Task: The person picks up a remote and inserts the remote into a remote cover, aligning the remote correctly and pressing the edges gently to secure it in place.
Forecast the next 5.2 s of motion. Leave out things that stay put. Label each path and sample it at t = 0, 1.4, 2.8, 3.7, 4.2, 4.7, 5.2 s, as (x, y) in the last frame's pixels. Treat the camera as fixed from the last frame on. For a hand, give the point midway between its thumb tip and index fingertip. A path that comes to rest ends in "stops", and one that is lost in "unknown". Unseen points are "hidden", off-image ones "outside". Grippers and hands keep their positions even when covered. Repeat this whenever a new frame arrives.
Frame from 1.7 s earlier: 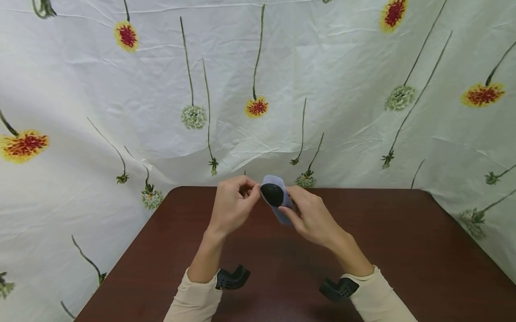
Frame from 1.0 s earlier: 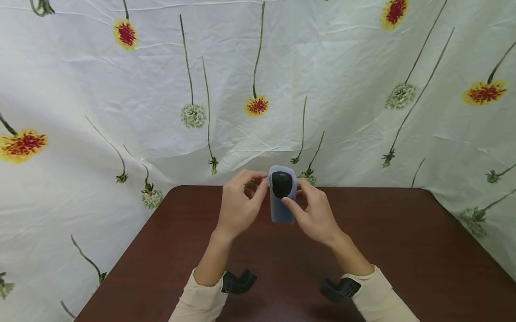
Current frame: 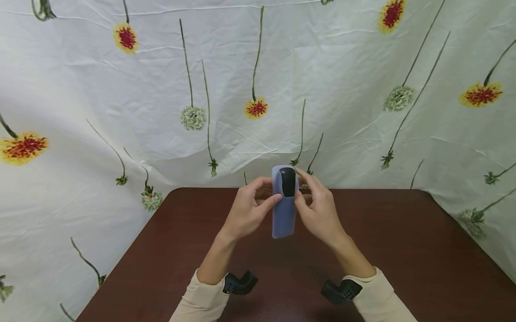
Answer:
left hand: (272, 191) (274, 196) (275, 194) (279, 204) (281, 204) (279, 198) (277, 200)
right hand: (284, 181) (283, 194) (287, 187) (292, 188) (296, 182) (290, 184) (282, 194)

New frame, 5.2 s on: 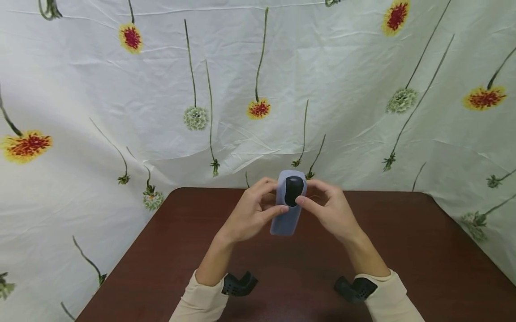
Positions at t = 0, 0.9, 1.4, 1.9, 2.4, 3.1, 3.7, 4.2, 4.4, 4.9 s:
left hand: (280, 200) (267, 195) (264, 197) (262, 189) (265, 187) (268, 188) (269, 185) (269, 187) stops
right hand: (285, 194) (277, 201) (274, 203) (275, 200) (275, 198) (276, 200) (281, 196) (284, 191) stops

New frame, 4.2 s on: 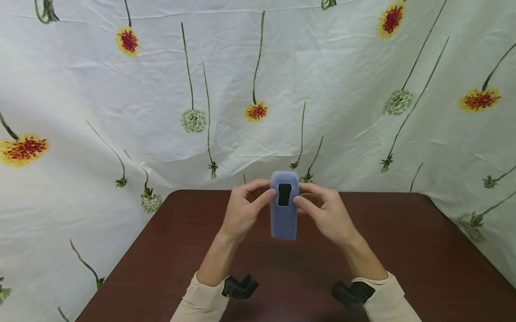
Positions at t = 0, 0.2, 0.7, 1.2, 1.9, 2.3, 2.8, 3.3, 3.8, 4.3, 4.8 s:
black remote control: (284, 204) (287, 204) (286, 205) (286, 208) (286, 202) (287, 200) (286, 193) (287, 195) (279, 197) (284, 192) (285, 184)
translucent blue silicone remote cover: (284, 206) (287, 205) (286, 207) (286, 209) (286, 202) (287, 199) (286, 192) (287, 195) (279, 197) (284, 192) (285, 184)
right hand: (281, 193) (284, 193) (283, 196) (282, 195) (283, 194) (284, 196) (283, 193) (284, 195) (278, 199) (278, 205) (283, 199)

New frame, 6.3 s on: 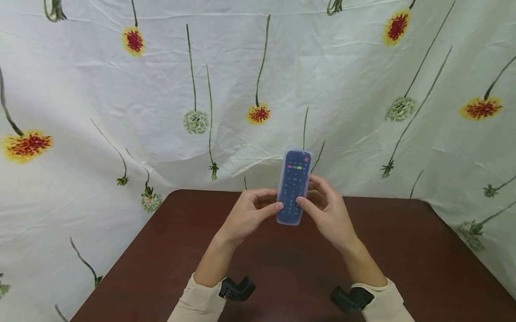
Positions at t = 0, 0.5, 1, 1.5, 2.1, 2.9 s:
black remote control: (293, 187) (293, 188) (293, 188) (292, 197) (291, 218) (290, 248)
translucent blue silicone remote cover: (293, 187) (293, 188) (293, 188) (292, 197) (291, 218) (290, 248)
left hand: (275, 200) (274, 200) (275, 201) (275, 204) (276, 222) (275, 250)
right hand: (288, 187) (287, 187) (287, 188) (286, 194) (285, 215) (284, 244)

